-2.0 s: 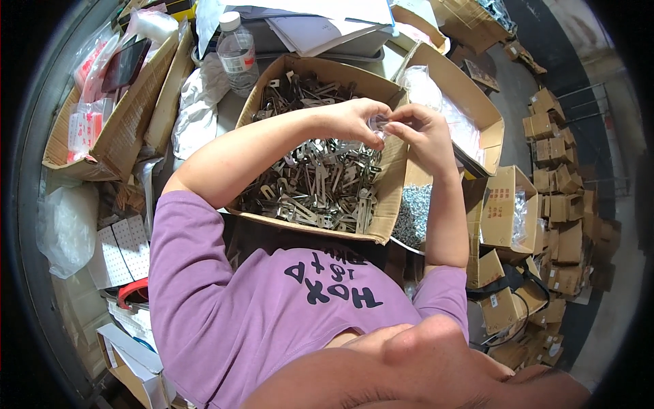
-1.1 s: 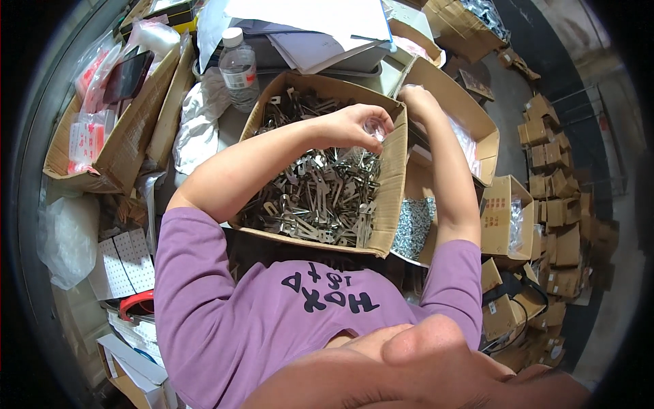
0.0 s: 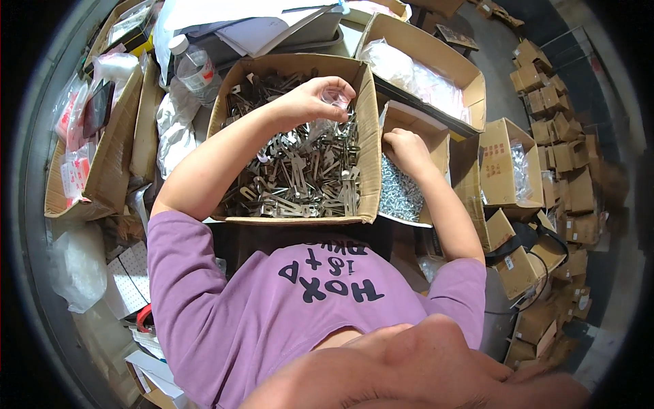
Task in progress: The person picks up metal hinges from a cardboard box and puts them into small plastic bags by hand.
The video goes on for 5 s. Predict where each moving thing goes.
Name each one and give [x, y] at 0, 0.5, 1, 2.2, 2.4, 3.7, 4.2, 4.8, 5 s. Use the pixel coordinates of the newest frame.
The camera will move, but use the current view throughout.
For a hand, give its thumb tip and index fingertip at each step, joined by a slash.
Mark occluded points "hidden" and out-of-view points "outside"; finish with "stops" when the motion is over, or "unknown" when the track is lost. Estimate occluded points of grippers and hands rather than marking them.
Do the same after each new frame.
small clear plastic bag: [335, 98] [335, 99] [347, 117] [362, 114] [491, 114] hidden hidden hidden hidden
small clear plastic bag: hidden hidden hidden hidden hidden [404, 78] [350, 96] [353, 100] [350, 103]
left hand: [348, 121]/[353, 99] [348, 119]/[354, 98] [355, 141]/[365, 116] [349, 95]/[351, 97] [350, 95]/[353, 92] [356, 102]/[357, 86] [352, 96]/[341, 99] [353, 105]/[349, 96] [352, 112]/[353, 98]
right hand: [388, 150]/[386, 142] [384, 144]/[385, 138] [371, 117]/[367, 104] [388, 119]/[391, 122] [517, 124]/[514, 129] [416, 81]/[414, 73] [373, 98]/[378, 86] [360, 114]/[362, 101] [359, 119]/[359, 106]

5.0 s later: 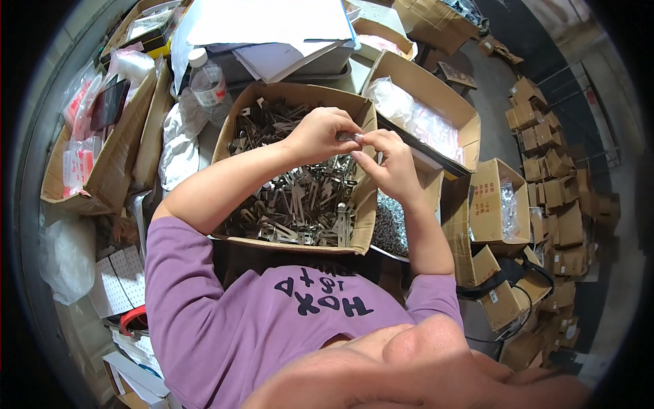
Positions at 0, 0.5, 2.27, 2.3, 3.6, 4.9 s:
small clear plastic bag: [354, 138] [346, 121] [333, 94] [333, 94] [327, 92] [347, 124]
slotted metal hinge: hidden hidden hidden hidden [339, 141] [352, 115]
left hand: [354, 147]/[357, 134] [347, 129]/[349, 107] [341, 115]/[343, 90] [341, 115]/[343, 90] [329, 110]/[333, 85] [354, 141]/[361, 119]
right hand: [360, 154]/[362, 142] [354, 149]/[353, 137] [316, 170]/[313, 162] [318, 169]/[314, 161] [336, 134]/[338, 133] [373, 122]/[364, 115]

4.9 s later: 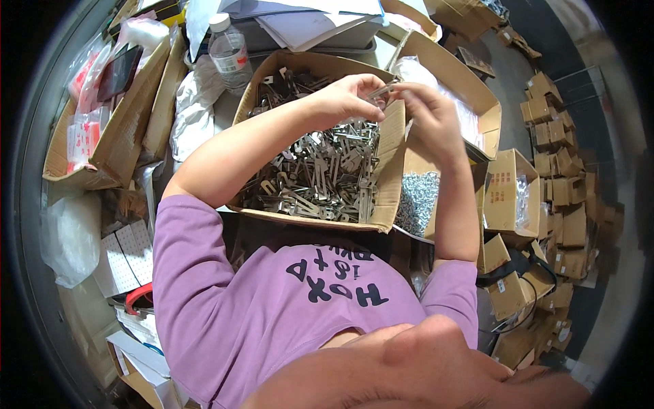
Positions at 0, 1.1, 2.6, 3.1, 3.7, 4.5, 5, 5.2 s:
small clear plastic bag: [375, 100] [369, 134] [373, 106] [372, 105] [383, 111] [379, 117] [532, 172] hidden
left hand: [383, 118]/[389, 96] [370, 157]/[381, 128] [383, 135]/[390, 106] [383, 131]/[390, 104] [385, 111]/[390, 98] [378, 98]/[377, 100] [380, 107]/[381, 99] [380, 111]/[380, 100]
right hand: [402, 101]/[393, 93] [403, 141]/[405, 136] [401, 82]/[397, 78] [413, 74]/[414, 68] [394, 118]/[396, 111] [401, 123]/[404, 123] [543, 169]/[540, 172] [517, 149]/[519, 150]

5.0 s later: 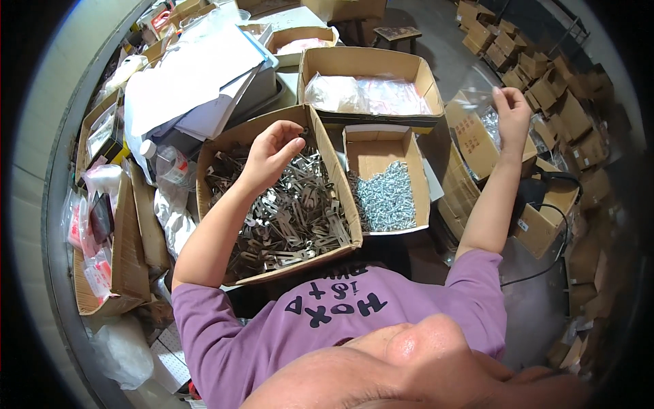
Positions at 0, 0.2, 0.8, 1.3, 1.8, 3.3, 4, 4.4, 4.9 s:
small clear plastic bag: hidden hidden hidden [338, 94] [290, 124] [304, 145] [267, 119] stops
left hand: [297, 142]/[296, 134] [300, 145]/[298, 134] [304, 151]/[300, 139] [310, 151]/[308, 139] [281, 124]/[282, 122] [306, 152]/[303, 131] [280, 128]/[266, 108] [286, 131]/[274, 112] [284, 131]/[271, 109]
right hand: [485, 85]/[485, 90] [454, 85]/[457, 83] [365, 109]/[365, 105] [349, 86]/[347, 87] [329, 121]/[324, 116] [310, 176]/[300, 157] [325, 203]/[320, 200] [328, 238]/[317, 237] [319, 172]/[313, 170]

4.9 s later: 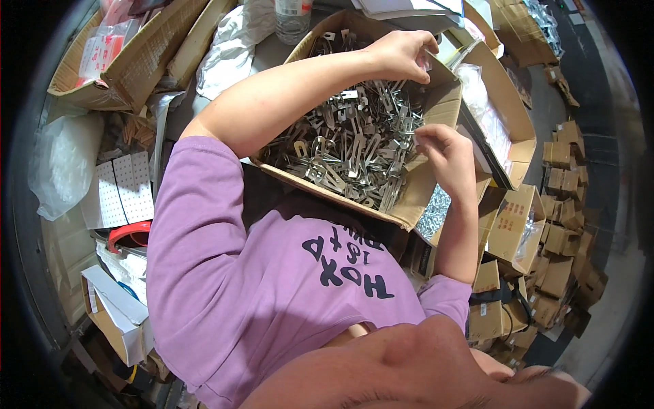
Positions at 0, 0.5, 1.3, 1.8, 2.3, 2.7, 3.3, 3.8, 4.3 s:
small clear plastic bag: [423, 60] [421, 82] [426, 76] [423, 100] [429, 108] [433, 129] [424, 124] [419, 129] [420, 130]
slotted metal hinge: [407, 146] [415, 121] [437, 95] [440, 108] [443, 125] hidden hidden hidden hidden
left hand: [428, 80]/[433, 52] [417, 104]/[430, 80] [435, 98]/[434, 66] [448, 103]/[444, 79] [427, 132]/[445, 104] [423, 137]/[445, 118] [421, 143]/[442, 116] [418, 152]/[434, 126] [421, 156]/[439, 129]
right hand: [423, 140]/[419, 132] [446, 132]/[443, 123] [447, 123]/[448, 116] [423, 128]/[444, 117] [469, 134]/[474, 126] [451, 129]/[451, 126] [419, 188]/[423, 178] [427, 189]/[431, 180] [445, 175]/[444, 174]

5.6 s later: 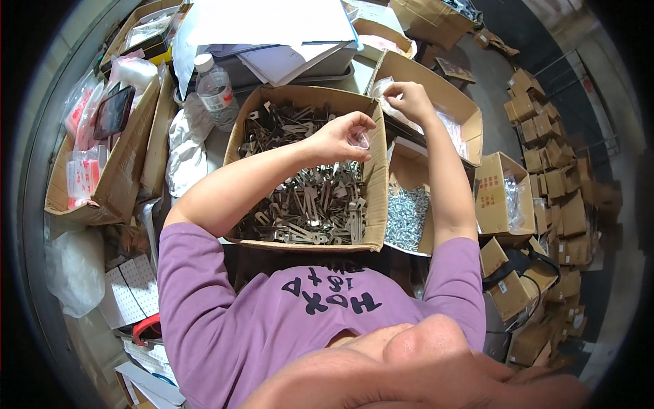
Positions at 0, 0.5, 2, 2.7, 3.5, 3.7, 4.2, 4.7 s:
small clear plastic bag: [359, 139] [359, 140] [366, 149] [432, 158] hidden hidden hidden hidden
small clear plastic bag: hidden hidden hidden hidden hidden [439, 109] [396, 135] [377, 135]
left hand: [371, 159]/[374, 129] [369, 158]/[376, 128] [366, 134]/[366, 135] [369, 136]/[373, 131] [362, 126]/[364, 117] [364, 130]/[367, 121] [371, 147]/[372, 111] [366, 121]/[372, 108]
right hand: [387, 100]/[386, 94] [371, 157]/[369, 147] [378, 147]/[381, 144] [459, 151]/[457, 156] [428, 128]/[430, 126] [447, 116]/[450, 111] [404, 125]/[405, 105] [383, 133]/[383, 115]

